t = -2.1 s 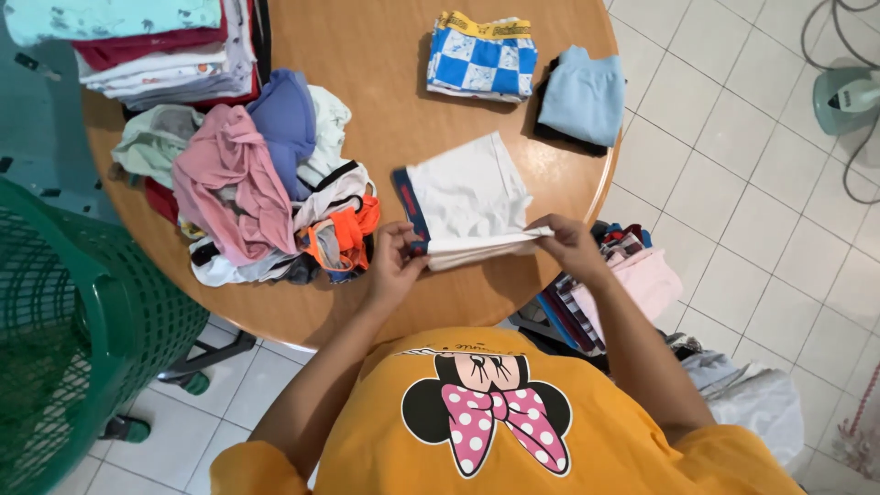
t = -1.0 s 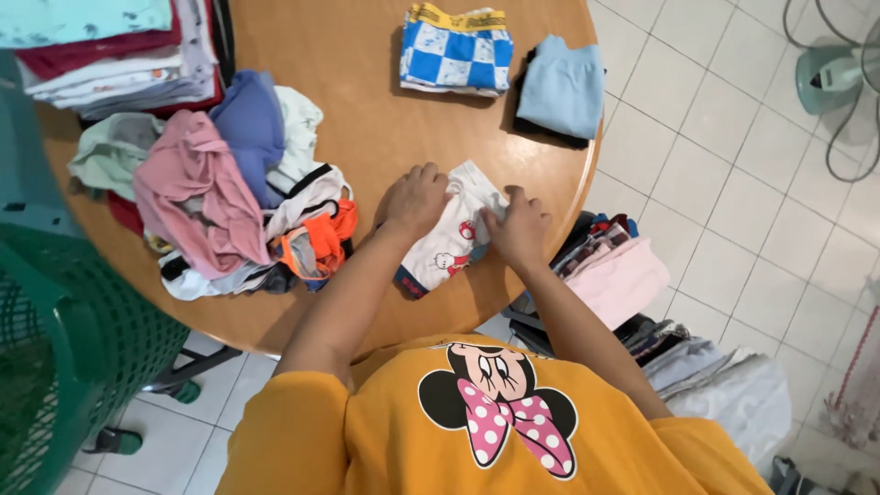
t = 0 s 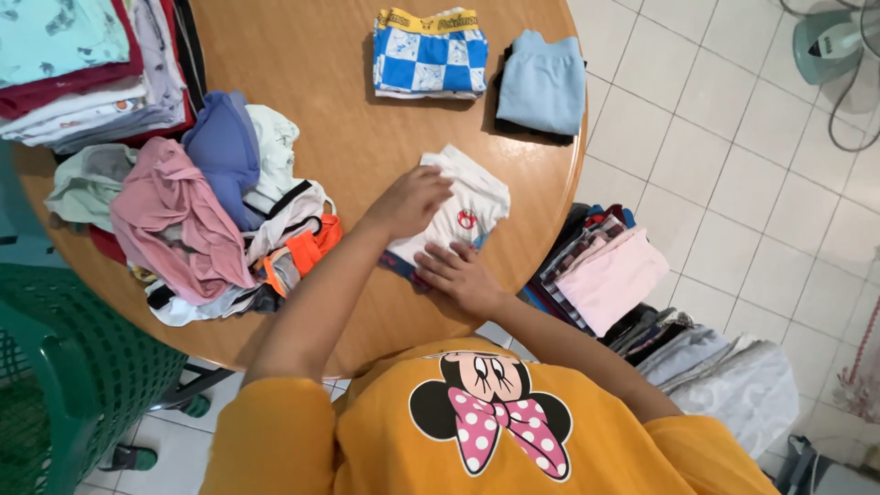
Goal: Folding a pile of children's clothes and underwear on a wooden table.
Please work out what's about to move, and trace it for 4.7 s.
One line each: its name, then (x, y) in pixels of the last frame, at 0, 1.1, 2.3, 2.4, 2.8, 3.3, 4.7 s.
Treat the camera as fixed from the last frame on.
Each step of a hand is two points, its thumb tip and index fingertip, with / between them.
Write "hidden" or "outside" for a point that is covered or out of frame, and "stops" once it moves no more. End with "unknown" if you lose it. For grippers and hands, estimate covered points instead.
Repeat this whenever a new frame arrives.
white Mario boxer briefs with navy waistband: (450, 216) (450, 208) (451, 54) (444, 55) (393, 83) stops
pink underwear: (179, 220) (179, 220) (179, 220) (179, 220) (179, 220) (185, 239) (363, 173)
left hand: (435, 204)/(449, 194) (433, 208)/(415, 188) (415, 41)/(388, 32) (409, 51)/(388, 41) (272, 224)/(248, 213) (200, 306)/(158, 300) (234, 227)/(224, 207)
right hand: (423, 285)/(416, 270) (468, 216)/(493, 203) (470, 61)/(484, 19) (458, 81)/(474, 31) (369, 113)/(367, 81) (195, 216)/(160, 173) (513, 133)/(498, 93)

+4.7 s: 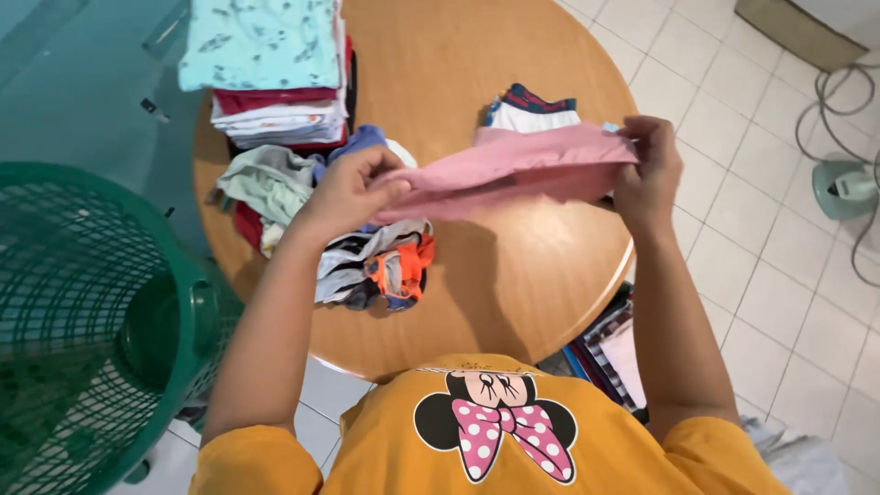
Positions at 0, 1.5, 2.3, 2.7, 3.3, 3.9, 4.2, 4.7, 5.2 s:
pink underwear: (502, 172) (485, 225) (504, 201) (609, 212) (486, 243) (474, 231) (474, 240) (474, 255) (479, 258)
left hand: (407, 189)/(403, 173) (497, 173)/(486, 156) (411, 199)/(406, 182) (556, 318)/(567, 316) (485, 315)/(488, 306) (462, 267)/(446, 231) (448, 276)/(427, 243) (438, 280)/(421, 252) (423, 215)/(427, 206)
right hand: (630, 157)/(626, 125) (495, 191)/(490, 189) (624, 215)/(633, 203) (686, 116)/(690, 121) (486, 232)/(484, 225) (524, 253)/(526, 247) (509, 248)/(523, 245) (520, 238)/(529, 235) (517, 212)/(521, 208)

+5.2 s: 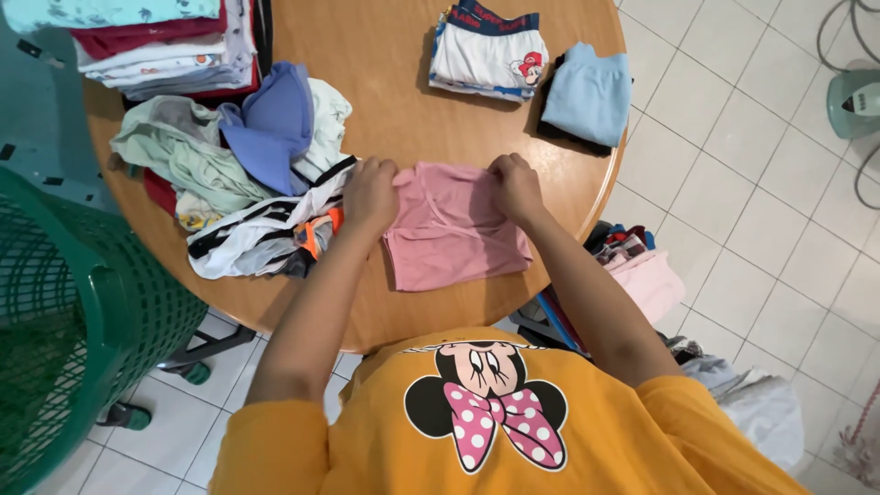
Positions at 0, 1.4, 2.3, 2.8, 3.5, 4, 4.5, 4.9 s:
pink underwear: (454, 227) (465, 251) (472, 211) (431, 150) (386, 76) stops
light green underwear: (179, 148) (179, 148) (179, 148) (179, 148) (156, 142) (61, 124) (378, 196) (406, 192)
left hand: (386, 186)/(390, 175) (443, 250)/(448, 246) (445, 256)/(443, 228) (344, 220)/(334, 204) (241, 188)/(238, 148) (113, 116)/(88, 108) (348, 120)/(331, 118) (329, 144)/(337, 126)
right hand: (490, 177)/(494, 172) (465, 303)/(447, 294) (463, 243)/(469, 204) (413, 186)/(410, 143) (368, 114)/(363, 70) (366, 132)/(368, 102) (459, 183)/(448, 163) (559, 205)/(553, 202)

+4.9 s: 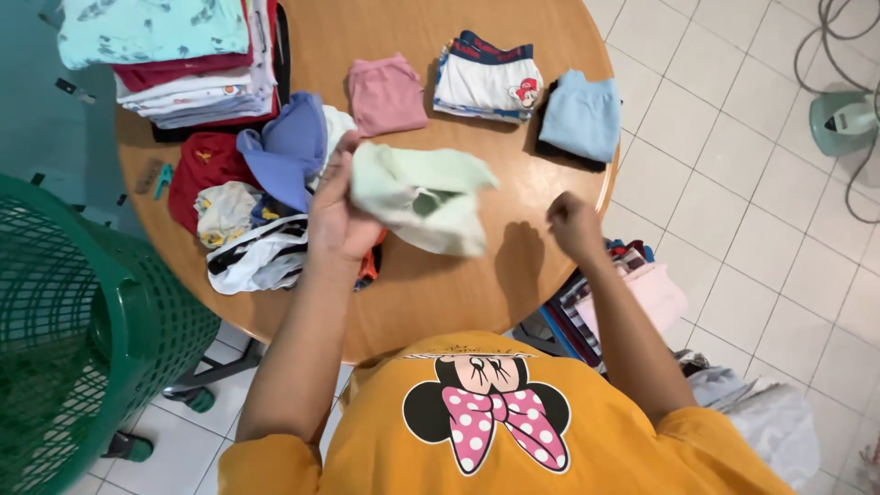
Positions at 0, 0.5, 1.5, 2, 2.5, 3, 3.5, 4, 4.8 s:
light green underwear: (419, 197) (450, 215) (428, 225) (479, 254) (424, 212) (422, 213) (460, 283) (469, 189) (489, 203)
left hand: (345, 158)/(352, 142) (426, 194)/(443, 155) (378, 196)/(372, 180) (449, 261)/(460, 252) (372, 216)/(404, 192) (382, 240)/(396, 210) (461, 254)/(469, 190) (349, 206)/(345, 187) (369, 184)/(363, 173)
right hand: (559, 215)/(553, 213) (470, 238)/(458, 225) (459, 224)/(455, 214) (505, 250)/(478, 209) (528, 194)/(527, 193) (485, 200)/(477, 192) (471, 261)/(455, 244) (593, 199)/(598, 201) (604, 236)/(612, 229)

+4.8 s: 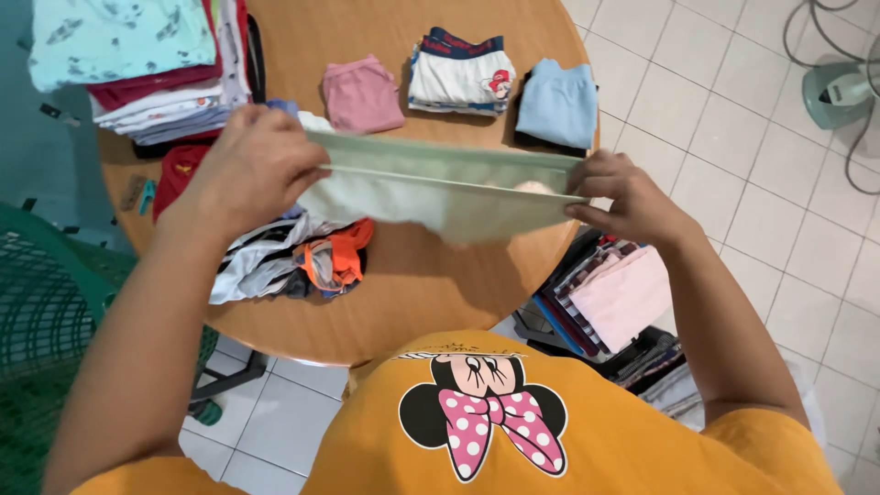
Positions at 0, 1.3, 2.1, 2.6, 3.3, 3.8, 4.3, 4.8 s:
light green underwear: (443, 186) (438, 205) (428, 210) (431, 226) (448, 232) (480, 230) (454, 237) (462, 224)
left hand: (324, 177)/(317, 167) (448, 268)/(456, 262) (392, 256)/(380, 239) (379, 215)/(366, 190) (413, 283)/(419, 279) (448, 243)/(455, 237) (432, 232)/(433, 253) (442, 244)/(438, 240)
right hand: (569, 212)/(576, 204) (468, 276)/(468, 243) (480, 215)/(485, 210) (467, 177)/(470, 170) (507, 218)/(505, 214) (429, 301)/(423, 270) (476, 252)/(473, 248) (475, 236)/(496, 228)

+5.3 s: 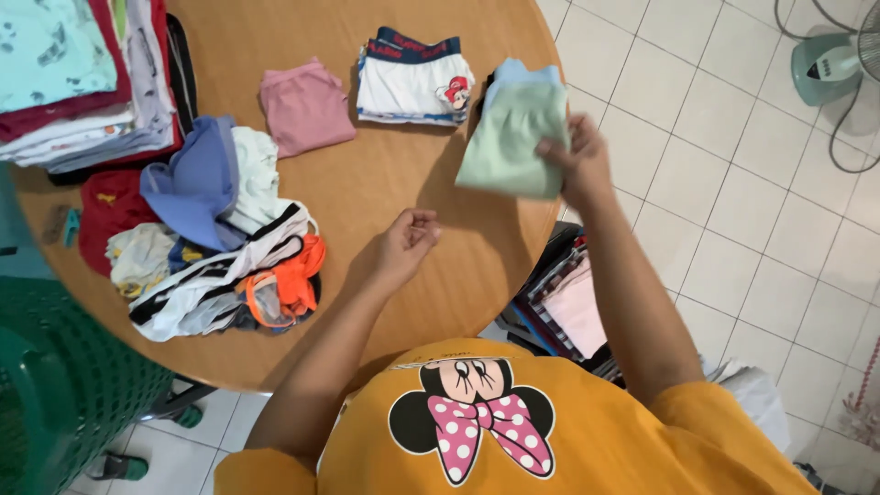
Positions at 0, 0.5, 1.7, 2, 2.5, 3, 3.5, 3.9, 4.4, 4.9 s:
light green underwear: (516, 138) (524, 116) (513, 117) stops
yellow boxer briefs with blue stripes: (143, 257) (143, 257) (143, 257) (160, 257) (57, 285) (316, 312) (381, 222) (322, 241) (376, 194) (385, 299)
left hand: (436, 231)/(431, 217) (405, 248)/(401, 237) (197, 260)/(180, 255) (237, 248)/(218, 256) (91, 237)/(113, 195) (335, 259)/(313, 226) (312, 180)/(362, 179) (186, 168)/(250, 141) (339, 287)/(323, 260) (348, 281)/(358, 255)
right hand: (540, 147)/(560, 126) (551, 127)/(573, 104) (351, 270)/(348, 261) (349, 269)/(346, 260) (347, 225)/(349, 203) (383, 243)/(380, 229) (427, 252)/(413, 240) (499, 203)/(448, 204) (466, 250)/(467, 215) (461, 251)/(467, 240)

